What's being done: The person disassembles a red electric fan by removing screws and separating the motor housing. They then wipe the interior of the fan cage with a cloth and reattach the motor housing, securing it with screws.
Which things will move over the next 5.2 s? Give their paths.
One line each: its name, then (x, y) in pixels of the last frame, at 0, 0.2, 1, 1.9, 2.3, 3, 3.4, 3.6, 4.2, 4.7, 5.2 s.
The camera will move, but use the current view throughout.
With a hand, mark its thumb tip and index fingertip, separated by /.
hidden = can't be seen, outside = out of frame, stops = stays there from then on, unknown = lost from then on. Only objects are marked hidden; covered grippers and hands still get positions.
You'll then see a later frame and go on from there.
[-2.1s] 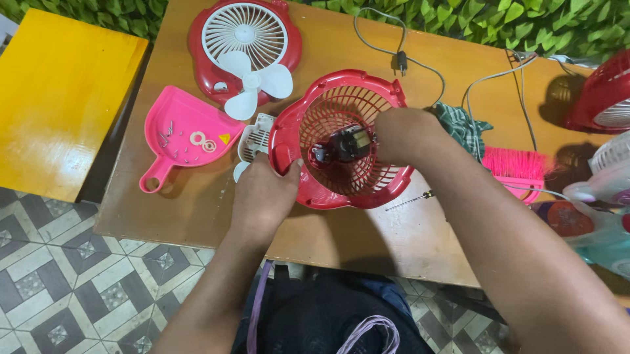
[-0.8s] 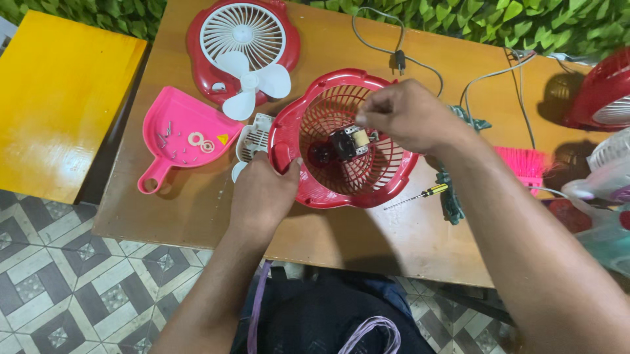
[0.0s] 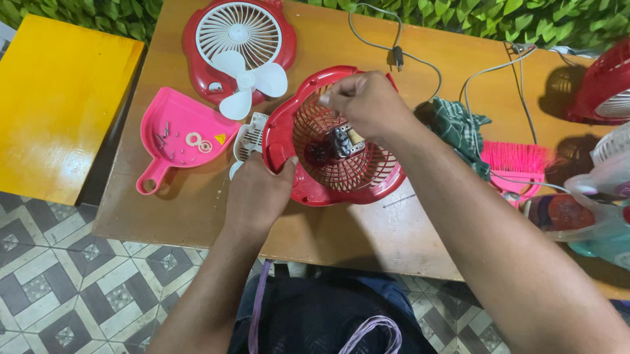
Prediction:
left hand: (292, 159)/(270, 167) (292, 161)/(268, 165) (361, 177)/(348, 194) (369, 98)/(366, 105) (349, 157)/(347, 161) (305, 87)/(296, 80) (292, 159)/(267, 155) (293, 158)/(272, 159) (278, 172)/(258, 159) (276, 211)/(267, 187) (284, 146)/(231, 119)
right hand: (324, 99)/(332, 114) (357, 74)/(360, 77) (358, 213)/(364, 213) (402, 150)/(395, 150) (355, 160)/(350, 151) (338, 118)/(339, 117) (337, 93)/(334, 106) (353, 98)/(350, 111) (274, 176)/(266, 164) (353, 129)/(352, 106) (341, 138)/(342, 136)

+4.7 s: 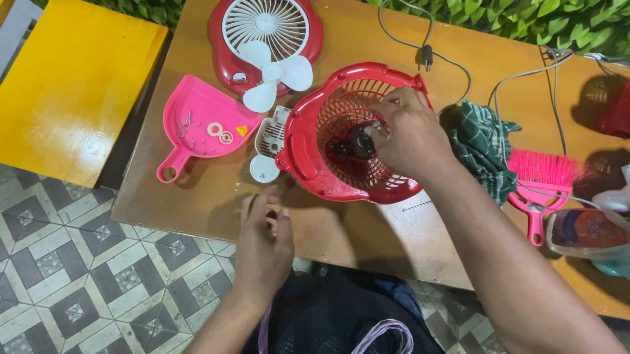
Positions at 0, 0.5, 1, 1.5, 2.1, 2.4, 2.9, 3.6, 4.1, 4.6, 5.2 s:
red fan cage with motor: (355, 133) (344, 134) (342, 137) (341, 134) (345, 139) (345, 139) (346, 141) (341, 133) (346, 134) (348, 132) (339, 135)
left hand: (284, 213)/(276, 188) (295, 148)/(242, 118) (301, 158)/(249, 126) (301, 159)/(248, 126) (304, 161)/(248, 124) (302, 164)/(248, 127) (304, 168)/(247, 127) (350, 153)/(339, 129) (355, 158)/(346, 135) (354, 156)/(348, 129) (212, 182)/(213, 158)
right hand: (367, 133)/(367, 109) (353, 140)/(354, 138) (372, 128)/(379, 125) (352, 139)/(360, 142) (351, 107)/(354, 119) (363, 118)/(365, 115) (358, 113)/(359, 116) (366, 96)/(359, 96) unknown

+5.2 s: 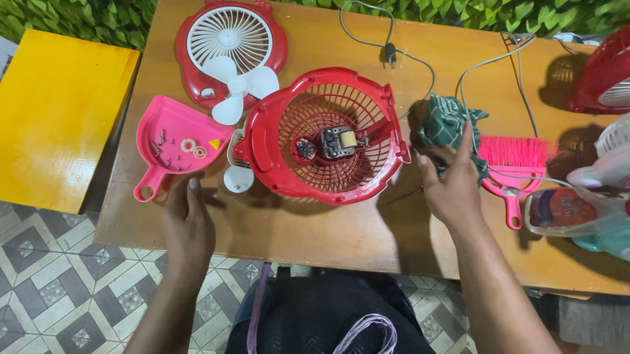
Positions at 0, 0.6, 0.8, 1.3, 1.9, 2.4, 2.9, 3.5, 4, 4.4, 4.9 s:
red fan cage with motor: (326, 136) (337, 139) (339, 141) (343, 145) (341, 151) (343, 151) (338, 157) (334, 158) (336, 157) (347, 158) (346, 156)
green checked cloth: (451, 133) (499, 124) (500, 147) (390, 172) (335, 188) (303, 185) (287, 116) (370, 126) (394, 142) (268, 158) (282, 232)
left hand: (201, 191)/(200, 167) (282, 176)/(285, 184) (297, 170)/(298, 174) (297, 178)/(300, 176) (294, 182)/(296, 177) (294, 182)/(301, 178) (289, 183)/(298, 181) (284, 183)/(295, 182) (287, 184)/(299, 181) (291, 192)/(300, 181) (287, 199)/(293, 179)
right hand: (432, 158)/(456, 132) (515, 141)/(527, 138) (525, 133)/(537, 139) (341, 198)/(337, 186) (341, 202)/(357, 192) (319, 183)/(319, 169) (329, 143)/(302, 128) (371, 149)/(371, 139) (381, 155)/(382, 141) (308, 147)/(313, 127) (331, 234)/(326, 214)

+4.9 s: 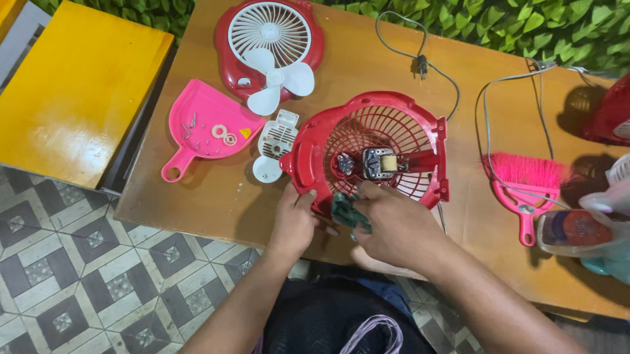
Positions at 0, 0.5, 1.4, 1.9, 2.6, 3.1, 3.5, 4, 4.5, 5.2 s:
green checked cloth: (348, 211) (323, 185) (310, 153) (354, 118) (394, 119) (418, 137) (441, 170) (409, 222) (414, 198) (455, 141)
left hand: (312, 193)/(317, 174) (313, 195)/(322, 179) (314, 195)/(321, 180) (315, 193)/(321, 182) (312, 193)/(320, 185) (327, 177)/(332, 178) (331, 175)/(336, 172) (334, 183)/(334, 174) (335, 186)/(339, 182) (339, 189)/(345, 185)
right hand: (360, 227)/(354, 208) (328, 206)/(324, 183) (325, 163)/(316, 144) (357, 132)/(350, 108) (400, 135)/(403, 120) (423, 140)/(425, 120) (452, 158)/(451, 153) (416, 219)/(422, 213) (421, 199)/(423, 184) (407, 176)/(413, 165)

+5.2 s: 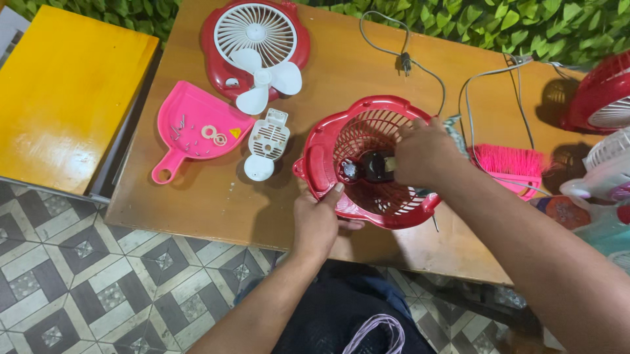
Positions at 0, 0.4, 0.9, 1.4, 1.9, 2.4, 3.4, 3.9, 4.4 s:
red fan cage with motor: (372, 162) (379, 164) (383, 161) (390, 161) (383, 158) (391, 161) (379, 168) (386, 162) (394, 162)
green checked cloth: (451, 134) (387, 212) (383, 213) (342, 142) (327, 170) (375, 193) (419, 120) (323, 155) (346, 185)
left hand: (339, 184)/(344, 181) (342, 187)/(348, 184) (340, 188)/(342, 181) (317, 181)/(339, 180) (302, 179)/(324, 178) (323, 178)/(335, 186) (330, 186)/(331, 182) (326, 202)/(331, 187) (317, 189)/(343, 190)
right hand: (405, 170)/(411, 158) (387, 200)/(382, 191) (383, 205)/(376, 193) (341, 151)/(346, 129) (328, 207)/(321, 179) (380, 219)/(374, 193) (419, 134)/(421, 116) (333, 187)/(322, 164) (363, 222)/(348, 197)

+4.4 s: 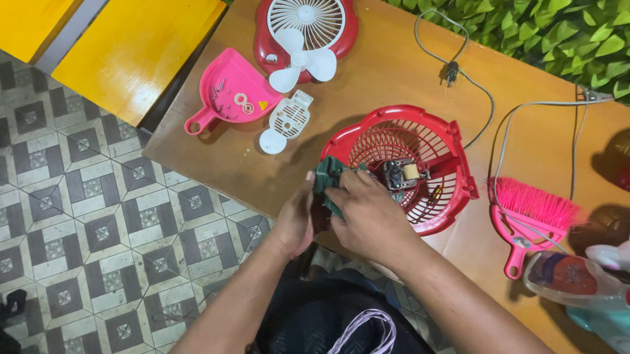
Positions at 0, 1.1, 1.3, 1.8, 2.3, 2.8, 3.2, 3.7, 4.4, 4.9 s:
red fan cage with motor: (397, 171) (398, 171) (394, 170) (389, 170) (379, 169) (376, 171) (379, 166) (386, 161) stops
green checked cloth: (332, 181) (436, 198) (394, 206) (346, 185) (398, 109) (435, 132) (476, 176) (511, 207) (374, 198) (445, 183)
left hand: (311, 177)/(338, 186) (337, 186)/(343, 182) (335, 185)/(338, 180) (326, 189)/(330, 188) (324, 181)/(327, 175) (319, 178)/(322, 176) (321, 173)/(324, 172) (333, 162)/(329, 162) (334, 182)/(341, 187) (335, 174)/(344, 179)
right hand: (338, 221)/(331, 194) (432, 227)/(438, 209) (396, 233)/(397, 220) (353, 220)/(346, 193) (406, 139)/(403, 113) (442, 154)/(446, 140) (494, 183)/(499, 167) (503, 217)/(521, 202) (395, 224)/(375, 203) (460, 200)/(450, 176)

